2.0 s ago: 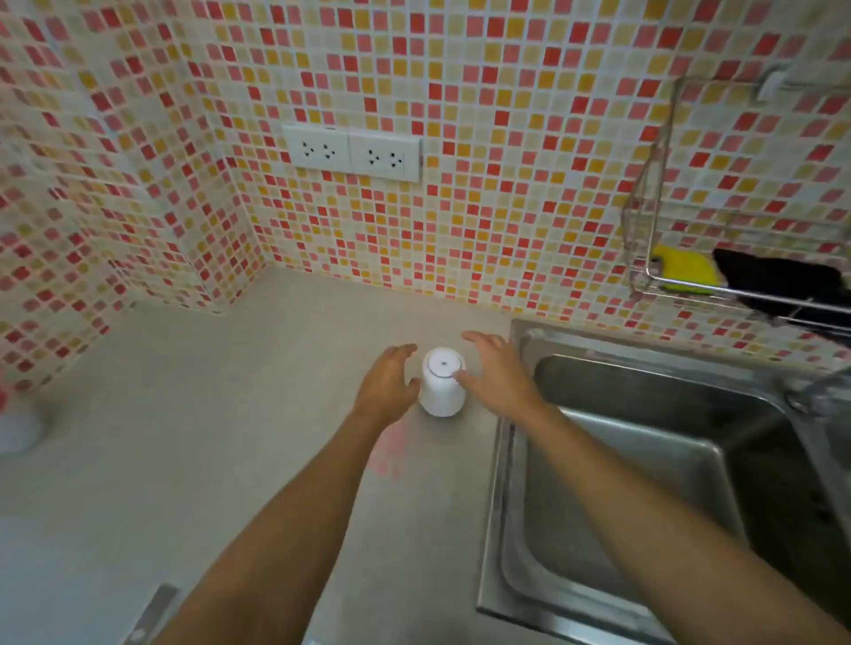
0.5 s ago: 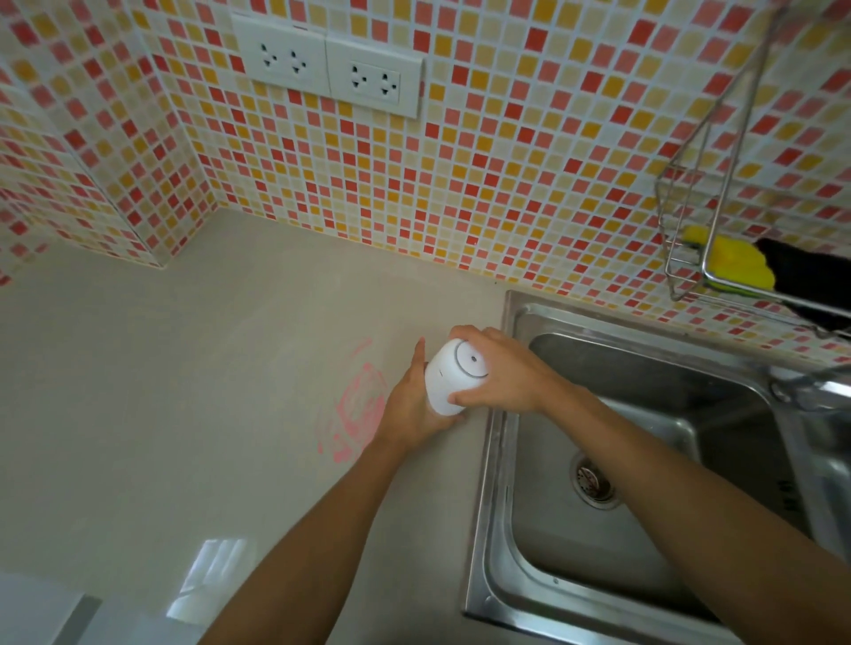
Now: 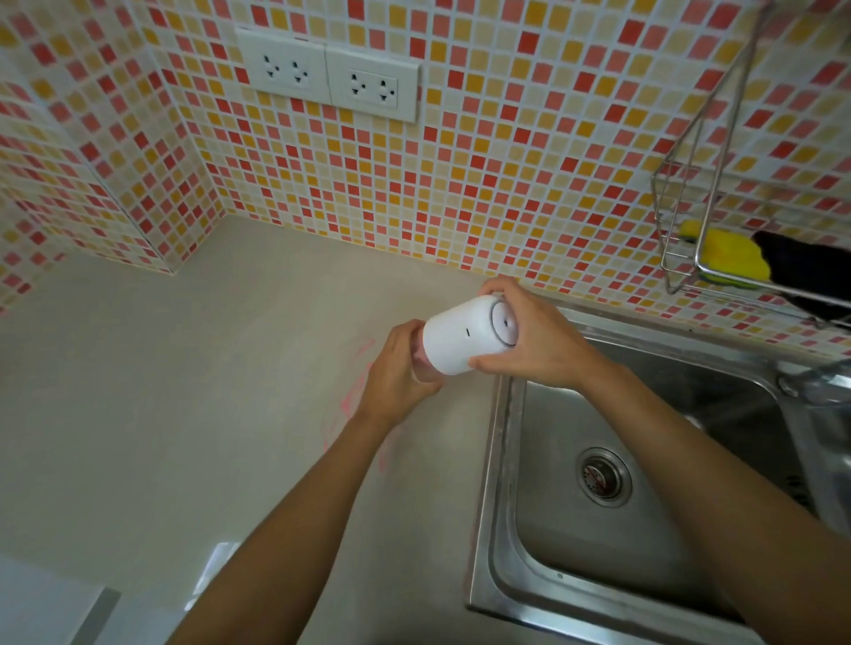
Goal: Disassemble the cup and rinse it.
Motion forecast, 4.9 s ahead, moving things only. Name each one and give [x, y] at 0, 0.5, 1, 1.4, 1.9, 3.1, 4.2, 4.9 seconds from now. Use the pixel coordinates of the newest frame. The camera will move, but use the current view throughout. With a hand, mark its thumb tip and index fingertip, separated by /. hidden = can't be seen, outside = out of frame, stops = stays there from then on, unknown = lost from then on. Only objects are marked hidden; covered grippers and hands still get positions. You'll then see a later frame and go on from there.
white outer cup shell: [468, 335] [484, 356] [458, 387] stops
translucent inner cup: [422, 351] [401, 344] [393, 343] [402, 377] [564, 529] [637, 515] outside outside
left hand: [447, 381]/[424, 328] [430, 374]/[385, 328] [427, 369]/[376, 329] [439, 409]/[386, 359] [582, 575]/[558, 502] [596, 543]/[648, 479] outside outside
right hand: [471, 366]/[480, 294] [480, 378]/[494, 343] [445, 426]/[471, 373] [477, 453]/[518, 385] [633, 574]/[655, 538] [698, 588]/[697, 549] [822, 421]/[830, 385] [800, 417]/[787, 393]

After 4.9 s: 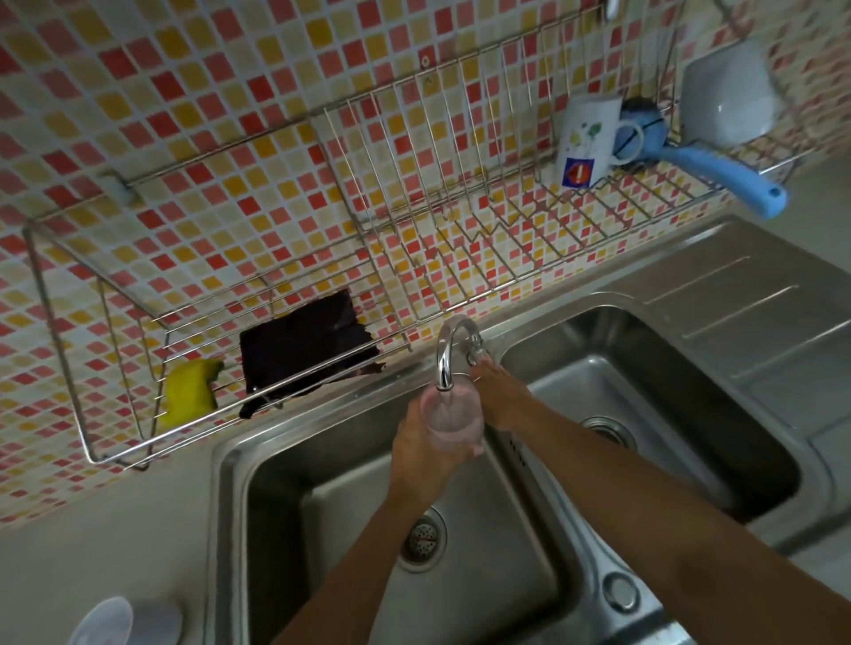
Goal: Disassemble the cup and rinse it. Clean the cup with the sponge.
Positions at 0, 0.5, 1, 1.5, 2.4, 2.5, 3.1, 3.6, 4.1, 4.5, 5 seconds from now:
translucent inner cup: [452, 414] [448, 413] [432, 418] [424, 430] [399, 487] [399, 486] [366, 499] [251, 513] [215, 523] [200, 532] [188, 545]
yellow and green sponge: [189, 394] [189, 394] [189, 394] [189, 394] [189, 394] [189, 394] [189, 394] [189, 394] [182, 392] [164, 366] [235, 538]
left hand: [480, 449]/[451, 396] [483, 446]/[446, 389] [467, 445]/[432, 391] [455, 461]/[409, 416] [368, 523]/[378, 462] [370, 523]/[380, 458] [348, 549]/[345, 486] [258, 540]/[214, 503] [226, 558]/[172, 512] [213, 562]/[166, 515] [193, 572]/[159, 512]
right hand: [471, 394]/[459, 376] [466, 381]/[460, 365] [483, 361]/[486, 364] [490, 398]/[503, 371] [514, 461]/[519, 432] [514, 461]/[520, 432] [488, 476]/[490, 435] [192, 426]/[167, 390] [177, 400]/[176, 380] [143, 375]/[120, 334] [207, 566]/[201, 531]

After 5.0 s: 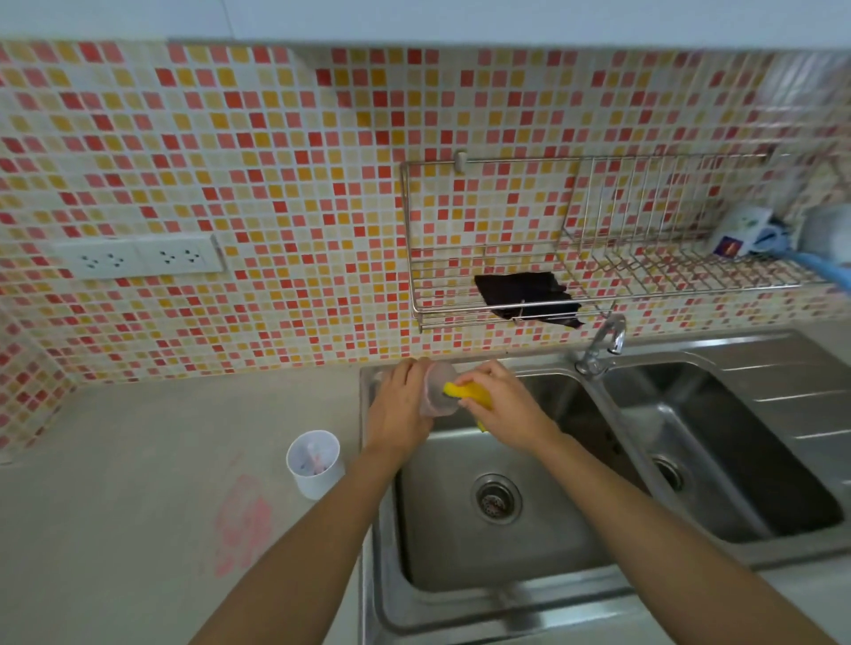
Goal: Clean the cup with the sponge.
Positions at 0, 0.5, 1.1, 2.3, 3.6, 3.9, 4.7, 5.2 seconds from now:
translucent inner cup: [439, 390] [440, 384] [461, 398] [434, 411] [455, 390] [476, 386] [477, 391] [483, 382]
yellow and green sponge: [469, 396] [451, 405] [469, 412] [446, 425] [474, 406] [485, 389] [486, 403] [491, 403]
left hand: [434, 410]/[428, 362] [434, 401]/[432, 360] [467, 420]/[457, 367] [434, 440]/[435, 380] [464, 418]/[452, 360] [486, 414]/[476, 357] [482, 417]/[476, 370] [497, 400]/[480, 356]
right hand: [462, 401]/[457, 381] [455, 412]/[444, 400] [478, 421]/[464, 412] [466, 436]/[442, 428] [492, 407]/[474, 404] [512, 409]/[490, 399] [509, 424]/[492, 409] [513, 402]/[490, 399]

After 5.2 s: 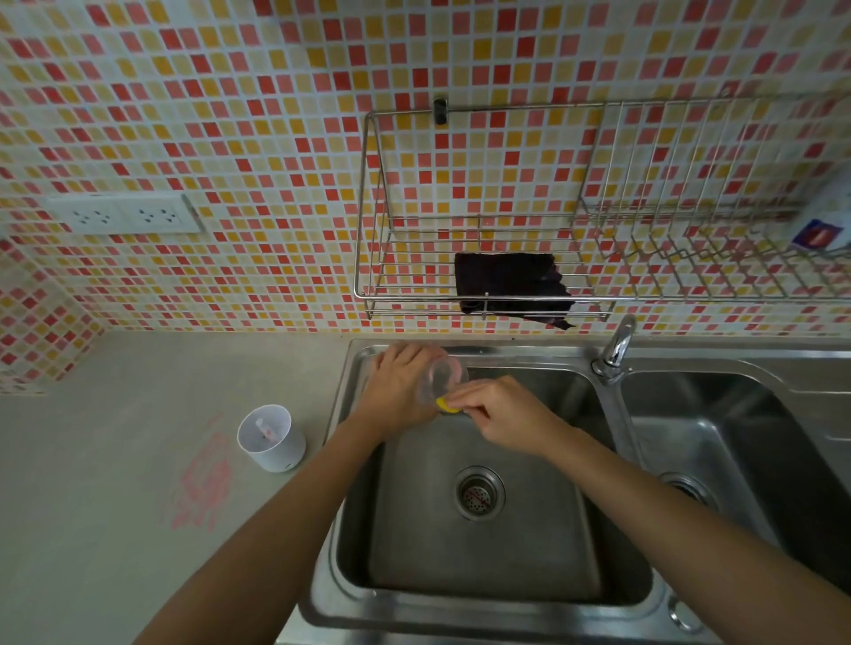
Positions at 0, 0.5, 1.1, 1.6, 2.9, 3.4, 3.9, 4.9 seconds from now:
translucent inner cup: [440, 380] [442, 382] [445, 379] [441, 372] [440, 376] [438, 363] [440, 375] [443, 370]
yellow and green sponge: [448, 404] [458, 377] [445, 403] [458, 382] [442, 397] [457, 367] [455, 372] [458, 375]
left hand: [451, 404]/[442, 350] [447, 400]/[448, 350] [448, 403]/[447, 352] [447, 398]/[447, 338] [441, 409]/[445, 344] [451, 400]/[439, 328] [447, 410]/[443, 342] [451, 407]/[448, 338]
right hand: [468, 409]/[441, 402] [477, 415]/[454, 402] [458, 404]/[438, 396] [470, 412]/[452, 396] [457, 401]/[435, 390] [474, 401]/[453, 376] [492, 405]/[457, 389] [477, 404]/[454, 383]

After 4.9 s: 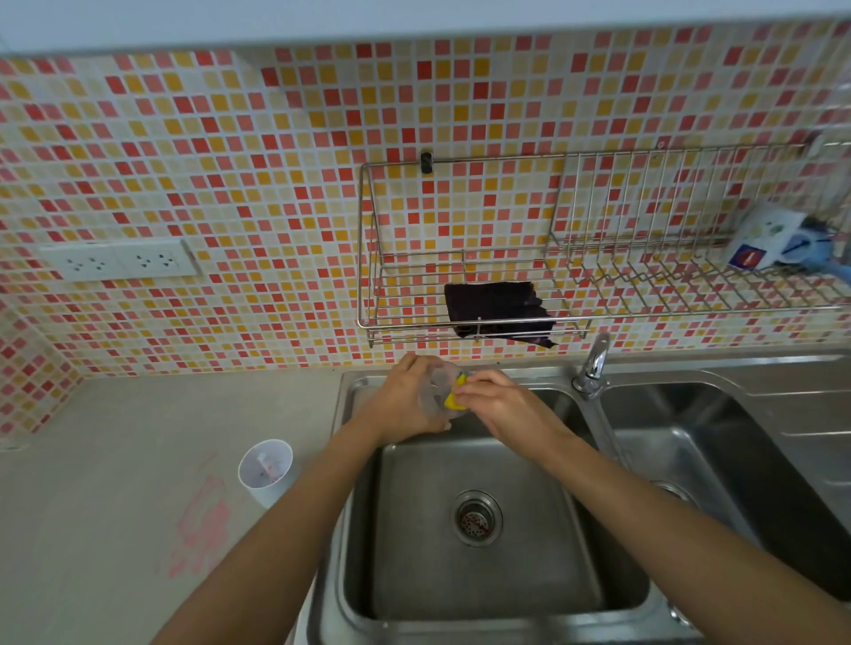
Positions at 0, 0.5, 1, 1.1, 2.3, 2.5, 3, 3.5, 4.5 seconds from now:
translucent inner cup: [443, 391] [442, 392] [437, 407] [431, 404] [412, 413] [416, 403] [441, 395] [456, 395] [464, 386]
yellow and green sponge: [456, 395] [451, 404] [443, 404] [438, 404] [431, 417] [454, 427] [475, 411] [462, 397] [486, 383]
left hand: [453, 425]/[445, 361] [453, 420]/[448, 363] [441, 438]/[440, 377] [434, 433]/[436, 375] [410, 448]/[421, 383] [422, 435]/[423, 373] [454, 428]/[434, 367] [467, 420]/[458, 368] [486, 422]/[459, 362]
right hand: [476, 422]/[453, 403] [467, 423]/[442, 407] [470, 436]/[442, 416] [457, 434]/[431, 415] [451, 430]/[431, 411] [454, 426]/[444, 403] [475, 411]/[464, 398] [475, 411]/[461, 403] [495, 402]/[478, 379]

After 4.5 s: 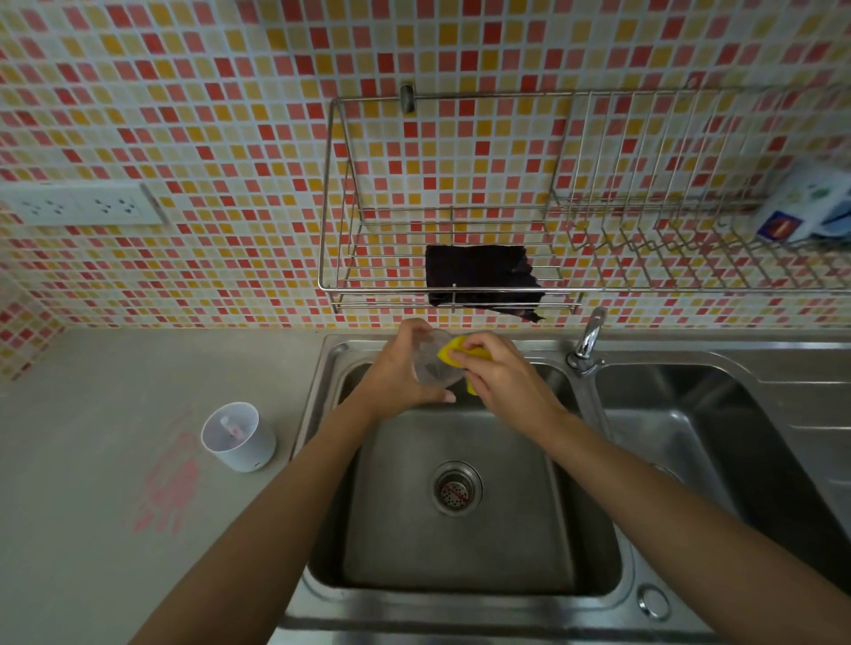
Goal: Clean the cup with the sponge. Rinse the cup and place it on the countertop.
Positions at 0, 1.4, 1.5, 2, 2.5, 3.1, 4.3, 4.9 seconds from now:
translucent inner cup: [436, 359] [382, 393] [386, 390] [379, 380] [378, 369] [390, 370] [559, 381] [569, 384]
yellow and green sponge: [461, 356] [403, 397] [402, 383] [398, 394] [433, 340] [391, 271] [403, 277] [403, 277]
left hand: [456, 399]/[433, 332] [375, 426]/[392, 360] [377, 425]/[395, 359] [375, 415]/[392, 353] [383, 407]/[382, 338] [400, 403]/[392, 339] [572, 415]/[556, 353] [587, 416]/[568, 361]
right hand: [470, 378]/[452, 352] [414, 413]/[403, 404] [418, 409]/[407, 396] [412, 407]/[393, 397] [434, 328]/[421, 310] [402, 261]/[395, 277] [566, 396]/[553, 378] [574, 397]/[569, 371]

